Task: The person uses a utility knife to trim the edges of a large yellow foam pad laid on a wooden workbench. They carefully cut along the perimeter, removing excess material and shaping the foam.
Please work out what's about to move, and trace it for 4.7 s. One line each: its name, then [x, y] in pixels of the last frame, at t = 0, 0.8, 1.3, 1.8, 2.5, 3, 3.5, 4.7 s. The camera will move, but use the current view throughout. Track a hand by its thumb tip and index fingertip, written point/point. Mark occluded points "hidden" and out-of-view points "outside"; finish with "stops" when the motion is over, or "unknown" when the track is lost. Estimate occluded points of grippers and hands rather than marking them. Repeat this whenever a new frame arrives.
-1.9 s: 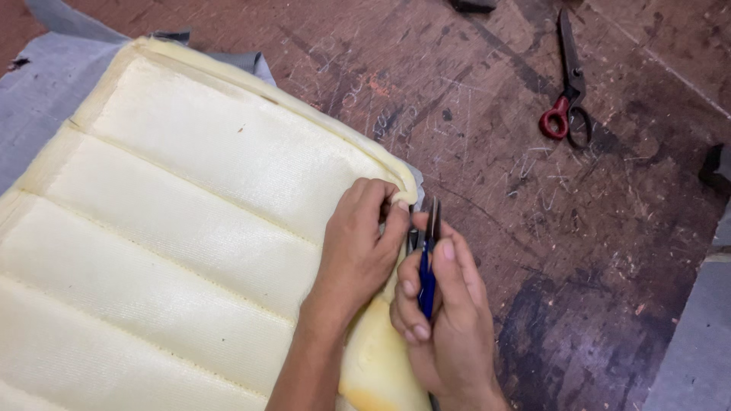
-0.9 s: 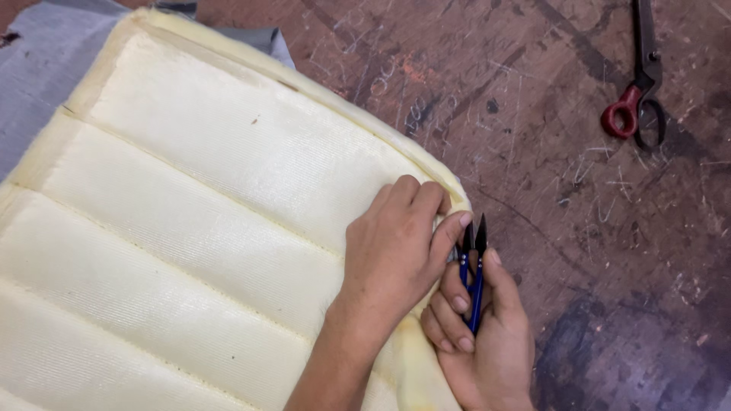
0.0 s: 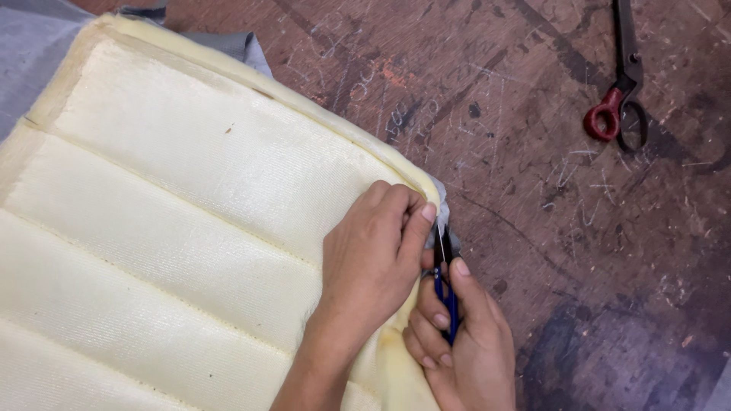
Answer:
blue-handled thread snips: [444, 276] [445, 270] [447, 268] [447, 266] [445, 262] [452, 293] [452, 287] [443, 255]
left hand: [428, 205]/[417, 214] [431, 210]/[420, 218] [427, 213]/[420, 222] [418, 206]/[410, 218] [419, 214]/[412, 223] [425, 197]/[411, 191] [430, 204]/[412, 200] [401, 210]/[406, 203]
right hand: [461, 264]/[421, 261] [457, 255]/[431, 261] [462, 250]/[430, 257] [461, 249]/[425, 253] [457, 243]/[426, 250] [477, 281]/[430, 257] [481, 275]/[432, 254] [454, 244]/[417, 244]

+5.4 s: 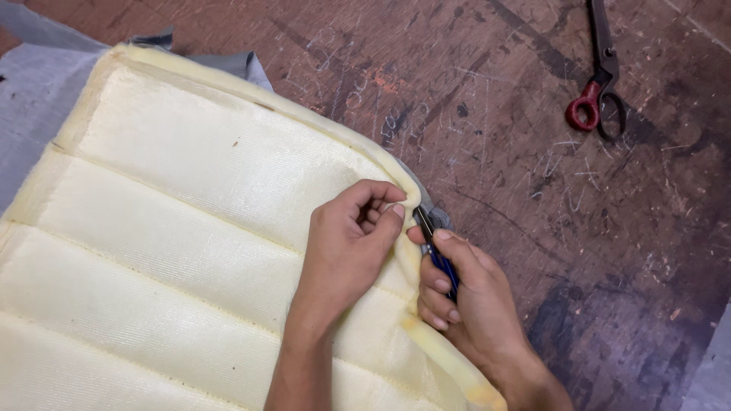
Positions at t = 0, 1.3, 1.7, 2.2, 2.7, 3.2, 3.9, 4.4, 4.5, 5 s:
blue-handled thread snips: [435, 249] [439, 245] [436, 242] [443, 246] [457, 272] [455, 217] [443, 209] [443, 210] [444, 212] [441, 206]
left hand: [400, 208]/[404, 199] [393, 209]/[398, 202] [387, 213]/[395, 207] [386, 202]/[395, 184] [411, 202]/[401, 185] [402, 195]/[397, 192] [404, 195]/[398, 193] [396, 189]/[391, 188] stops
right hand: [445, 233]/[412, 237] [447, 228]/[415, 234] [444, 225]/[410, 233] [459, 231]/[419, 233] [468, 266]/[440, 245] [440, 223]/[449, 186] [432, 214]/[435, 191] stops

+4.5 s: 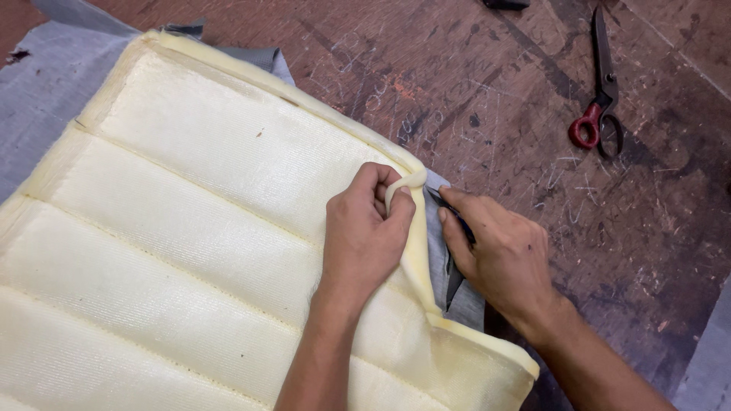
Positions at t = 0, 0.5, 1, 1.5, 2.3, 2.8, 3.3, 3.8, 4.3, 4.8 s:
blue-handled thread snips: [451, 212] [449, 207] [442, 203] [446, 207] [444, 204] [439, 201] [440, 199] [437, 197] stops
left hand: [405, 189]/[400, 188] [404, 190]/[399, 191] [401, 193]/[399, 193] [389, 189]/[389, 192] [374, 188]/[378, 191] [375, 192]/[378, 192] [358, 188]/[364, 186] [361, 191]/[365, 189] [362, 193]/[366, 190] [354, 196]/[359, 188]
right hand: [441, 216]/[444, 193] [441, 216]/[444, 192] [435, 210]/[437, 192] [434, 211]/[439, 188] [429, 207]/[438, 186] [423, 200]/[431, 180] [428, 200]/[431, 179] [421, 198]/[428, 175] [421, 194]/[424, 178] [418, 195]/[425, 172]

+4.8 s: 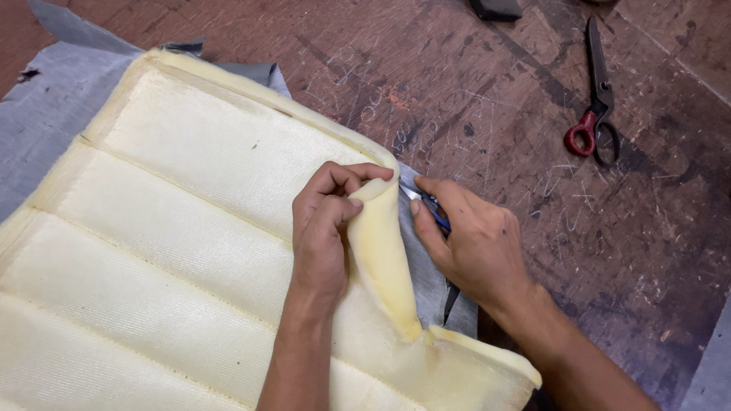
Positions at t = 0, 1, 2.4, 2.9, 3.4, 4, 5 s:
blue-handled thread snips: [429, 204] [414, 192] [419, 207] [401, 186] [387, 184] [389, 185] [379, 173]
left hand: [352, 208]/[357, 200] [352, 210]/[360, 199] [385, 182]/[358, 177] [369, 179]/[366, 187] [370, 180]/[368, 189] [369, 183]/[365, 193] [366, 185]/[364, 193]
right hand: [415, 206]/[422, 184] [404, 199]/[413, 175] [405, 208]/[421, 181] [400, 195]/[402, 169] [389, 194]/[389, 172] [388, 195]/[392, 175] [381, 185]/[384, 158]

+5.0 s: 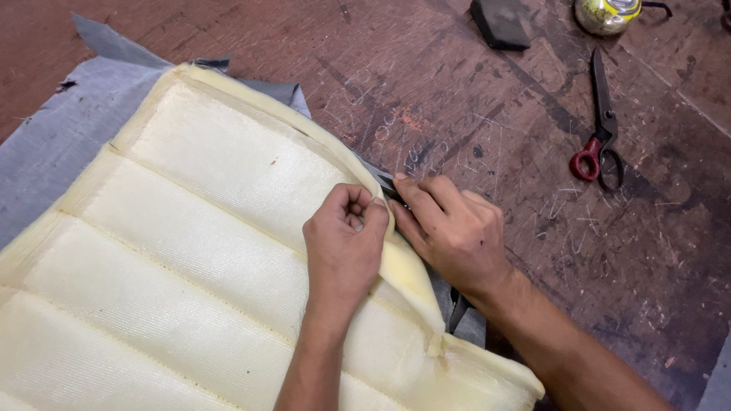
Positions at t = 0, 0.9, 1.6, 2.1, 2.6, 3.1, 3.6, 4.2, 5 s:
blue-handled thread snips: [392, 190] [381, 181] [375, 174] [370, 171] [368, 170] [418, 157] [378, 206] [414, 199] [392, 187]
yellow foam pad with gray fabric backing: [206, 292] [204, 293] [203, 294] [207, 299] [206, 300] [209, 306] [208, 305] [198, 309] [202, 293]
left hand: [379, 201]/[377, 209] [375, 203]/[374, 211] [371, 205]/[371, 213] [372, 206]/[370, 214] [372, 207]/[364, 215] [365, 208]/[344, 186] [326, 203]/[312, 170] [359, 170]/[335, 180] [350, 161]/[348, 175]
right hand: [394, 201]/[397, 176] [383, 193]/[388, 172] [377, 187]/[382, 165] [373, 186]/[375, 159] [369, 185]/[371, 155] [389, 151]/[400, 124] [363, 219]/[356, 185] [403, 209]/[400, 194] [381, 191]/[380, 162]

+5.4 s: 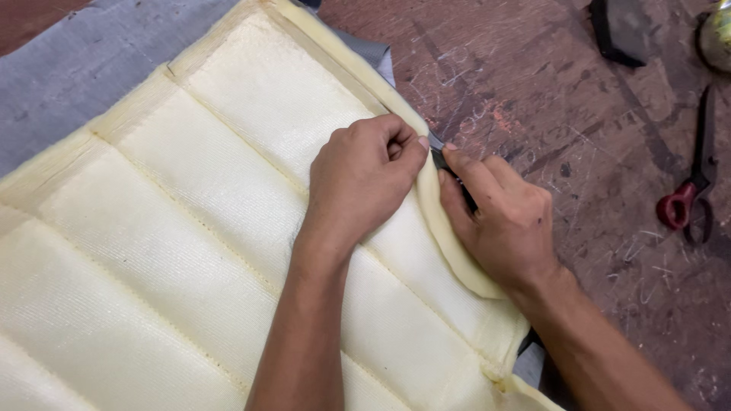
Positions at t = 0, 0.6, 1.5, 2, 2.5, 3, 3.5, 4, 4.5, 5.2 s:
blue-handled thread snips: [455, 178] [453, 174] [451, 174] [436, 155] [437, 155] [437, 154] [445, 154] [421, 127] [422, 132] [420, 134]
yellow foam pad with gray fabric backing: [226, 249] [226, 249] [224, 251] [224, 254] [225, 256] [226, 257] [225, 264] [227, 260] [223, 266] [226, 271]
left hand: [423, 142]/[415, 156] [424, 142]/[416, 159] [412, 151]/[406, 166] [411, 152]/[404, 170] [408, 151]/[402, 171] [403, 156]/[397, 176] [401, 148]/[396, 172] [403, 158]/[404, 178] [396, 159]/[393, 176] [382, 159]/[376, 177]
right hand: [442, 174]/[449, 145] [443, 172]/[449, 141] [438, 174]/[450, 140] [432, 164]/[437, 139] [428, 162]/[437, 130] [427, 155]/[436, 125] [429, 149]/[443, 117] [419, 141]/[423, 116] [409, 140]/[417, 101] [405, 137]/[418, 105]

